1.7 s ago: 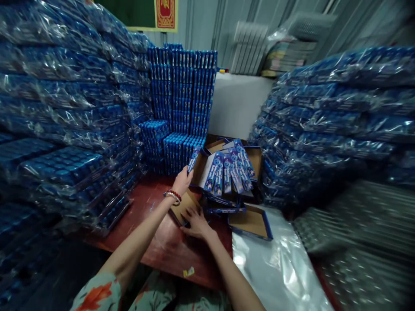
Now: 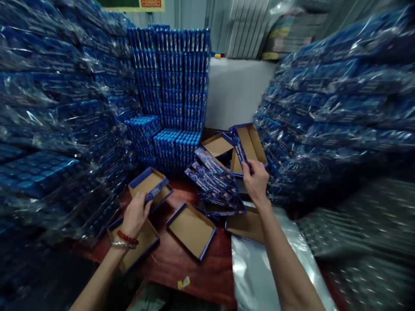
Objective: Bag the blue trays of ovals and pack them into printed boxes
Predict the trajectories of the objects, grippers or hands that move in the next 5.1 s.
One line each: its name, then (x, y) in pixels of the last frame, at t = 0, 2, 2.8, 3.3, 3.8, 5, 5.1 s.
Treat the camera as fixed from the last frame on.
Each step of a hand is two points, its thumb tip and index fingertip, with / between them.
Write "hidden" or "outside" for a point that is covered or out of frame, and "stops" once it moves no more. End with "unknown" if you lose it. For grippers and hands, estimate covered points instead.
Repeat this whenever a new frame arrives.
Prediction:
blue cardboard display tray: (135, 241) (135, 241) (138, 228) (142, 244) (143, 226) stops
blue cardboard display tray: (191, 230) hidden (218, 141) stops
bundle of blue oval-topped tubes: (142, 129) (142, 129) (142, 129) (142, 129) (142, 129) (139, 134) (137, 146)
right hand: (246, 165)/(243, 164) (211, 230)/(208, 222) (159, 250)/(153, 253) (165, 263)/(163, 262) unknown

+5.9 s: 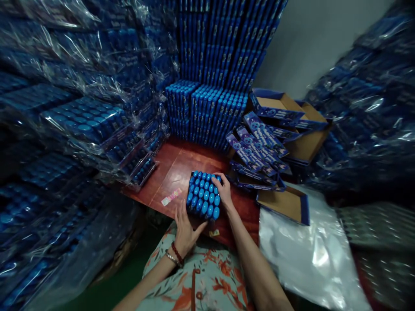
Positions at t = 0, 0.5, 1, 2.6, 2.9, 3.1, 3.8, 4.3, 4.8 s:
blue cardboard display tray: hidden hidden hidden hidden hidden hidden (215, 190) (207, 198) (205, 198)
left hand: (205, 220)/(184, 199) (209, 210)/(186, 188) (202, 193)/(193, 175) (224, 177)/(222, 171) (218, 174)/(216, 175) (221, 171)/(213, 178) (213, 175)/(210, 172) (205, 197)/(202, 184) (206, 195)/(205, 186)
right hand: (213, 177)/(212, 175) (210, 170)/(209, 168) (215, 177)/(214, 168) (204, 211)/(208, 194) (204, 212)/(208, 195) (203, 213)/(209, 195) (221, 204)/(226, 188) (212, 199)/(210, 188) (216, 200)/(210, 188)

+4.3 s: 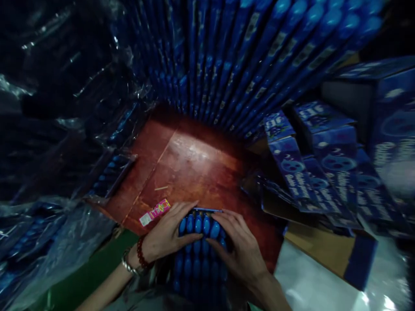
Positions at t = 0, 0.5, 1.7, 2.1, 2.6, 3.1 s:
blue cardboard display tray: (201, 246) (195, 244) (194, 275) outside stops
blue cardboard display tray: (327, 251) (327, 251) (327, 251) (327, 251) (340, 243) (362, 240)
bundle of blue oval-topped tubes: (200, 251) (193, 247) (195, 271) outside stops
left hand: (199, 237)/(198, 202) (200, 233)/(202, 209) (188, 268)/(172, 228) (174, 274)/(158, 235) outside outside
right hand: (210, 239)/(210, 216) (217, 243)/(210, 219) (210, 270)/(229, 239) (260, 297)/(258, 269) (353, 275)/(337, 260) (348, 281)/(368, 268)

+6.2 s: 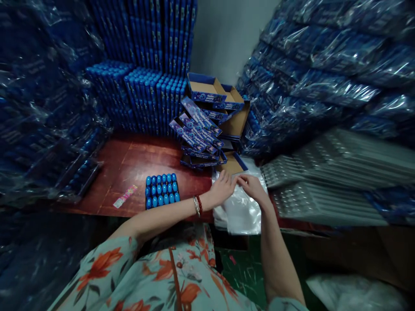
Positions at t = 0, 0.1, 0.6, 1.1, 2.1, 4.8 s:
blue cardboard display tray: (163, 194) (163, 194) (163, 194) (163, 194) (163, 194) (165, 212)
bundle of blue oval-topped tubes: (162, 191) (162, 191) (162, 191) (162, 191) (162, 191) (164, 205)
clear plastic bag: (240, 203) (240, 201) (229, 184) (160, 155) (165, 175) (165, 199)
left hand: (229, 187)/(237, 179) (229, 179)/(233, 177) (216, 165)/(214, 168) (124, 140)/(128, 141) (146, 194)/(150, 191) (146, 230)/(144, 240)
right hand: (237, 178)/(237, 185) (247, 173)/(244, 178) (230, 166)/(224, 164) (188, 146)/(186, 147) (180, 187)/(179, 184) (182, 215)/(184, 226)

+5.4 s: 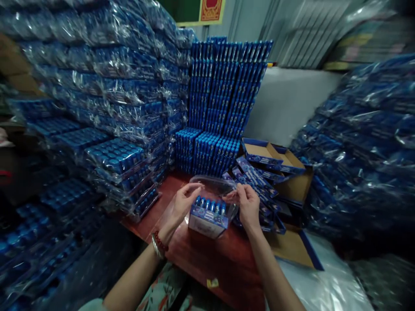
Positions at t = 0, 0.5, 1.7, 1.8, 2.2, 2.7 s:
blue cardboard display tray: (208, 221) (206, 220) (204, 217) (204, 217) (198, 222) (203, 221)
bundle of blue oval-topped tubes: (209, 210) (208, 207) (204, 203) stops
clear plastic bag: (211, 199) (206, 202) (200, 195) (201, 194) (206, 209) (206, 212)
left hand: (201, 188)/(201, 184) (193, 173)/(201, 175) (187, 176)/(194, 180) (187, 176)/(194, 180) (193, 220)/(203, 222) (190, 234)/(200, 234)
right hand: (237, 185)/(236, 192) (218, 184)/(214, 179) unknown

